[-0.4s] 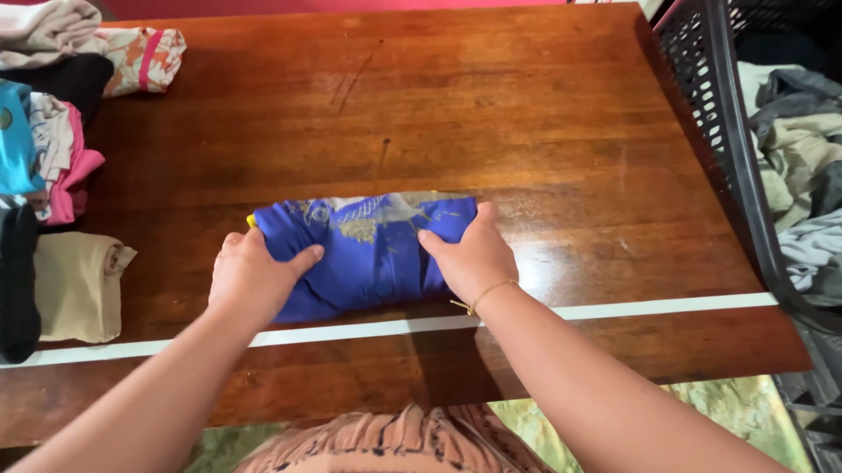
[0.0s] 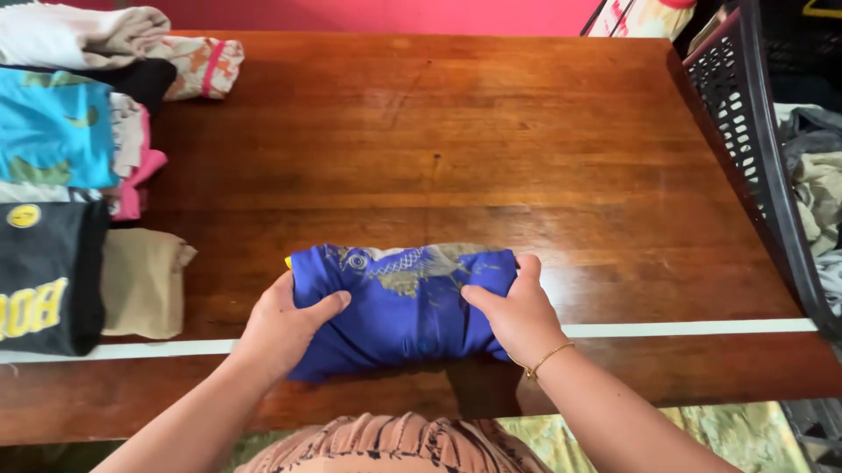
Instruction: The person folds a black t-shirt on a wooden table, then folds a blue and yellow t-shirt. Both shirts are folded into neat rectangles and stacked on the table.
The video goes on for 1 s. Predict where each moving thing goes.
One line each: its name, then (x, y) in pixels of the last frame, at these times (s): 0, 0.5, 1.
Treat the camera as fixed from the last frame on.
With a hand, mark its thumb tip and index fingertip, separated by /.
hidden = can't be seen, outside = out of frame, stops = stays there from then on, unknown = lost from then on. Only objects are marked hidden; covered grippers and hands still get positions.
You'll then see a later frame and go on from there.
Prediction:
folded blue and yellow t-shirt: (401, 309) (248, 263) (57, 208)
left hand: (368, 299)/(338, 294) (168, 220)/(163, 210) outside
right hand: (462, 286)/(508, 262) (355, 271)/(386, 249) (108, 200)/(178, 160)

